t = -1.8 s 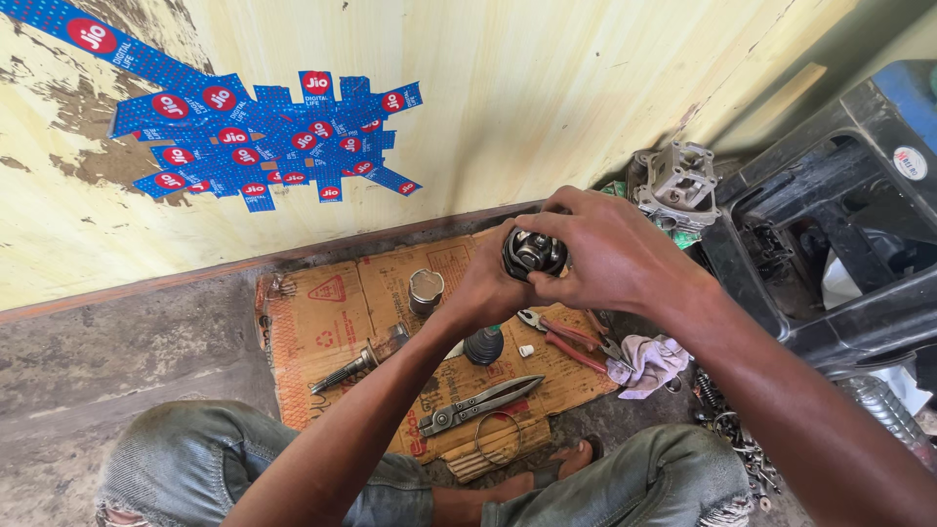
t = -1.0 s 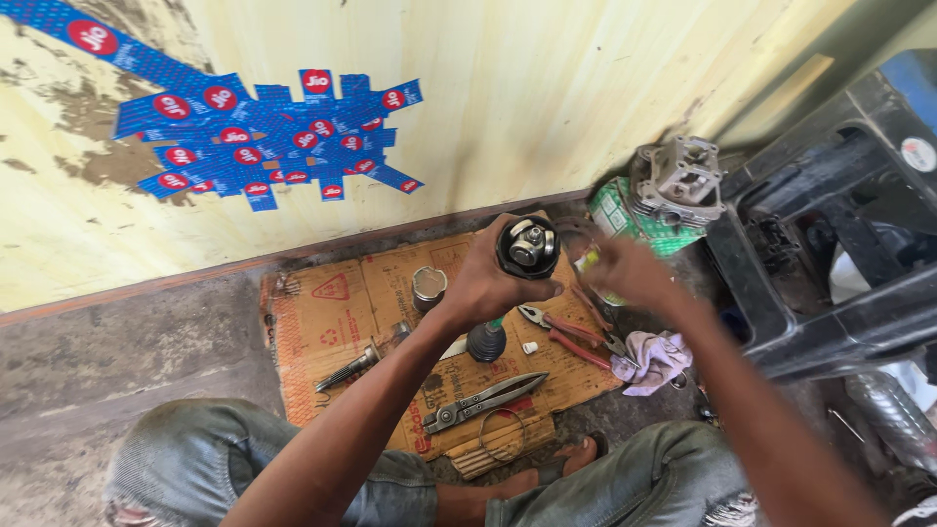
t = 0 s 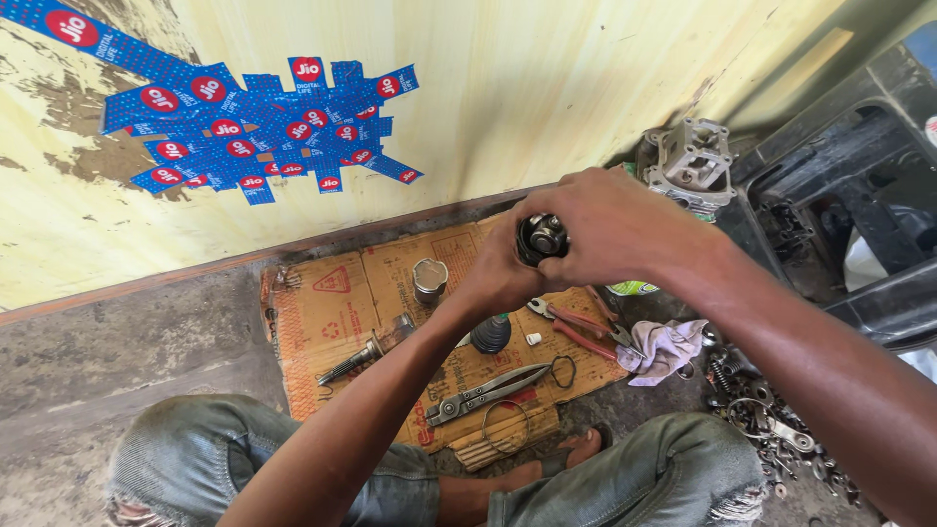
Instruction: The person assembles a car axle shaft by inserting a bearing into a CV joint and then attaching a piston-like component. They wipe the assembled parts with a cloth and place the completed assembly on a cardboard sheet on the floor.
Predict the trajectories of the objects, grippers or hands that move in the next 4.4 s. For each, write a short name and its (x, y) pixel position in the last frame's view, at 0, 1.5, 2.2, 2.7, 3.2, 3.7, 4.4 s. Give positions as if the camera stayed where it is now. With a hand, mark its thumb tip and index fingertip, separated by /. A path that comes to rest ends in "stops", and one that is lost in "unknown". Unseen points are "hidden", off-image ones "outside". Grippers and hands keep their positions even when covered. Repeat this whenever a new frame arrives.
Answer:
right hand: (553, 272)/(528, 221) (546, 272)/(545, 221) (554, 266)/(550, 232) (553, 254)/(540, 227) (559, 257)/(551, 218) (549, 273)/(537, 214) (562, 281)/(542, 224)

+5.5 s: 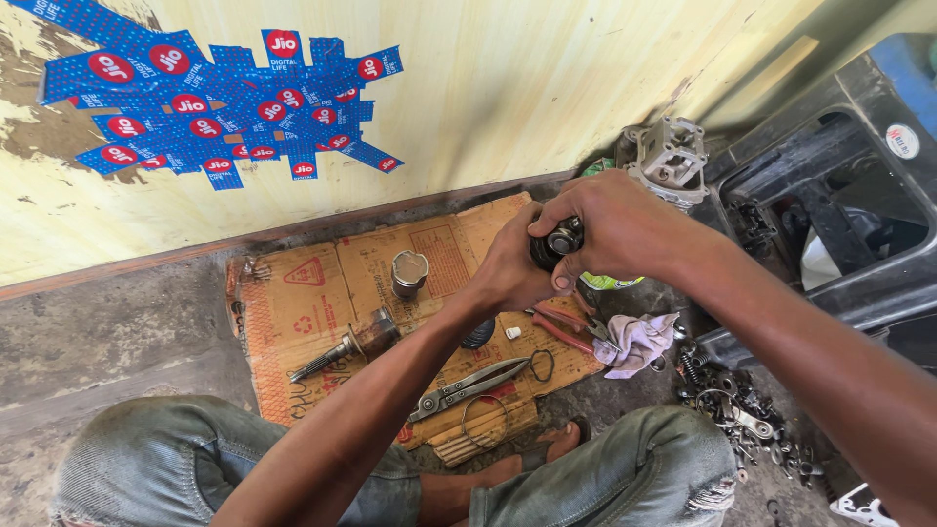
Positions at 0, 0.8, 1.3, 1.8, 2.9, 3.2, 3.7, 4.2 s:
green axle shaft with black rubber boots: (539, 261) (518, 271) (494, 275) (509, 268) (527, 250) (528, 247) (522, 252) (518, 254)
thin metal boot clamp ring: (542, 365) (542, 365) (537, 376) (592, 215) (554, 219) (555, 219) (546, 220) (543, 221)
left hand: (571, 277)/(556, 224) (557, 279)/(544, 220) (552, 260)/(529, 203) (566, 257)/(543, 201) (576, 261)/(551, 207) (574, 263)/(551, 210) (569, 258)/(544, 189) (566, 260)/(542, 199)
right hand: (565, 288)/(536, 227) (538, 292)/(556, 181) (548, 375)/(531, 357) (624, 209)/(622, 208) (561, 193)/(564, 189) (571, 194)/(567, 190) (574, 209)/(566, 200) (567, 228)/(557, 209)

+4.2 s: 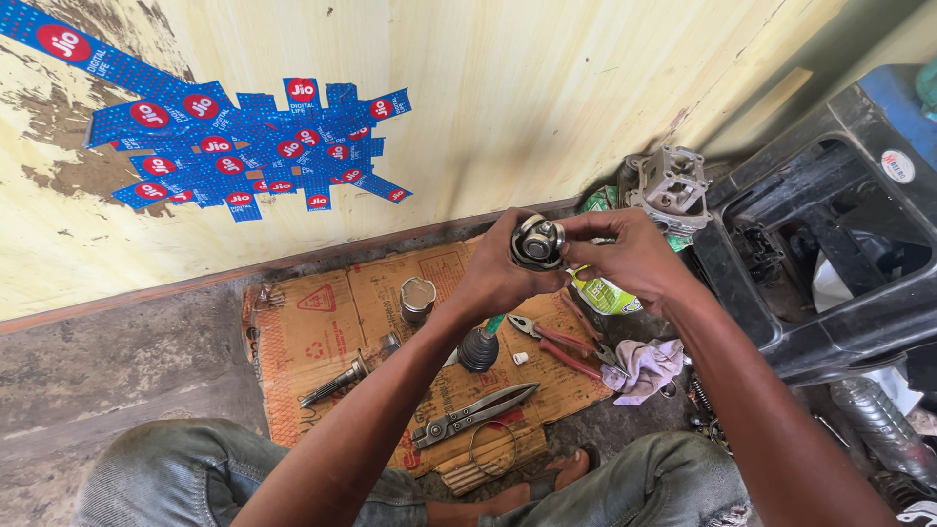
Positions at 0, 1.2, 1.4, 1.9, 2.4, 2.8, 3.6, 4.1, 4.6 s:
green axle shaft with black rubber boots: (517, 278) (506, 293) (509, 293) (506, 301) (504, 298) (504, 296) (499, 295) (494, 295) (494, 301)
left hand: (563, 283)/(539, 225) (541, 262)/(529, 236) (510, 224)/(527, 239) (520, 246)/(530, 257) (519, 240)/(529, 256) (505, 239)/(505, 244) (506, 242)/(517, 249) (493, 243)/(504, 251) (492, 251)/(511, 260)
right hand: (563, 252)/(554, 235) (557, 228)/(543, 223) (559, 223)/(542, 221) (537, 231)/(528, 233) (545, 239)/(530, 231) (550, 239)/(534, 243) (525, 251)/(512, 242) (519, 253)/(504, 239) (526, 265)/(512, 231)

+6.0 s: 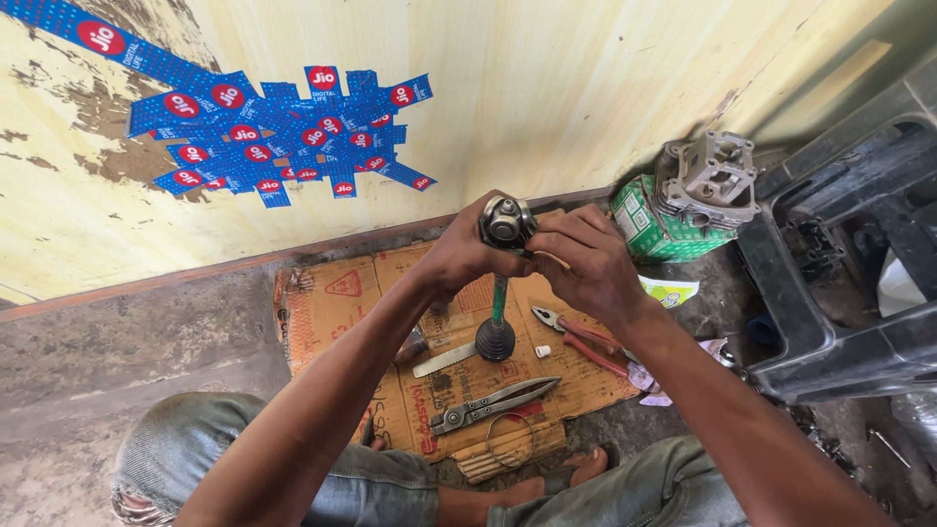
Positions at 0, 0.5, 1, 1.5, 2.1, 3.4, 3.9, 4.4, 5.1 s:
green axle shaft with black rubber boots: (502, 278) (499, 284) (500, 280) (497, 278) (497, 275) (508, 280) (505, 283) (506, 289) (464, 286)
large grey metal snips: (493, 404) (493, 404) (493, 404) (493, 404) (493, 404) (493, 404) (493, 404) (493, 404) (514, 383)
left hand: (526, 271)/(523, 222) (527, 278)/(527, 227) (527, 288)/(532, 223) (536, 262)/(511, 221) (532, 263)/(515, 217) (545, 273)/(543, 221) (546, 275)/(541, 219) (544, 291)/(535, 275) (501, 280)/(488, 249)
right hand: (537, 259)/(533, 242) (539, 268)/(529, 251) (536, 275)/(519, 256) (530, 260)/(530, 230) (544, 271)/(533, 223) (555, 280)/(530, 247) (554, 287)/(537, 244) (548, 345)/(546, 331) (554, 381)/(527, 365)

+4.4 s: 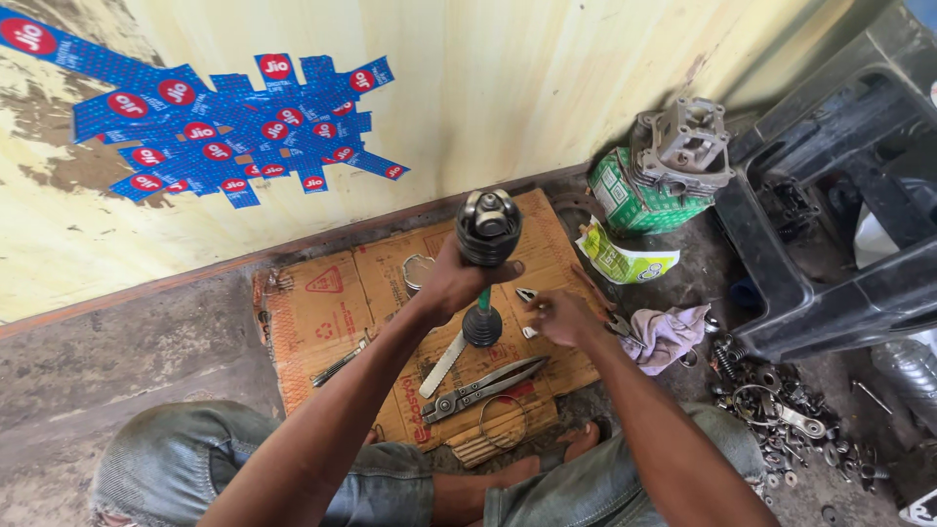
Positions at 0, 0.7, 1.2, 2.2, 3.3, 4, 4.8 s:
green axle shaft with black rubber boots: (485, 271) (440, 270) (447, 287) (412, 288) (434, 282) (439, 271) (485, 249)
large grey metal snips: (485, 388) (500, 366) (541, 314) hidden (525, 319) stops
flat metal strip: (442, 365) (442, 365) (442, 365) (468, 306) hidden hidden hidden
left hand: (522, 271)/(513, 255) (476, 262)/(462, 232) (486, 287)/(473, 251) (439, 292)/(425, 273) (468, 278)/(460, 215) (491, 273)/(468, 219) (522, 247)/(486, 212)
right hand: (534, 325)/(532, 312) (542, 361)/(514, 347) (550, 311)/(565, 307) (504, 314)/(495, 298) (514, 268)/(508, 250) (464, 274)/(466, 259) (530, 247)/(532, 240)

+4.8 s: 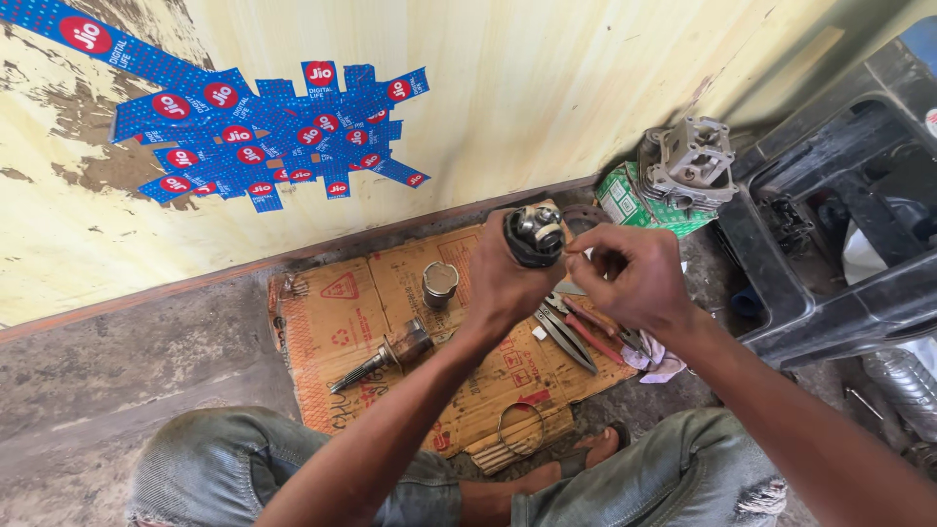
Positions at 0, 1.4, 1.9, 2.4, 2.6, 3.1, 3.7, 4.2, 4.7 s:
green axle shaft with black rubber boots: (527, 261) (463, 305) (491, 285) (487, 290) (485, 291) (484, 298) (482, 299) (486, 297) (487, 306)
cylindrical steel CV joint housing: (439, 284) hidden (573, 213) (579, 159) (566, 147) (539, 173) (538, 194) (538, 210) (529, 229)
left hand: (565, 259)/(527, 224) (500, 310)/(469, 248) (536, 276)/(495, 214) (538, 277)/(509, 215) (536, 278)/(509, 216) (533, 291)/(518, 215) (529, 305)/(537, 242) (530, 304)/(535, 249) (526, 310)/(535, 266)
right hand: (575, 258)/(576, 252) (451, 273)/(435, 274) (587, 177)/(564, 186) (556, 158)/(655, 59) (533, 166)/(612, 36) (529, 218)/(533, 99) (544, 235)/(529, 138) (566, 235)/(521, 192) (560, 253)/(525, 210)

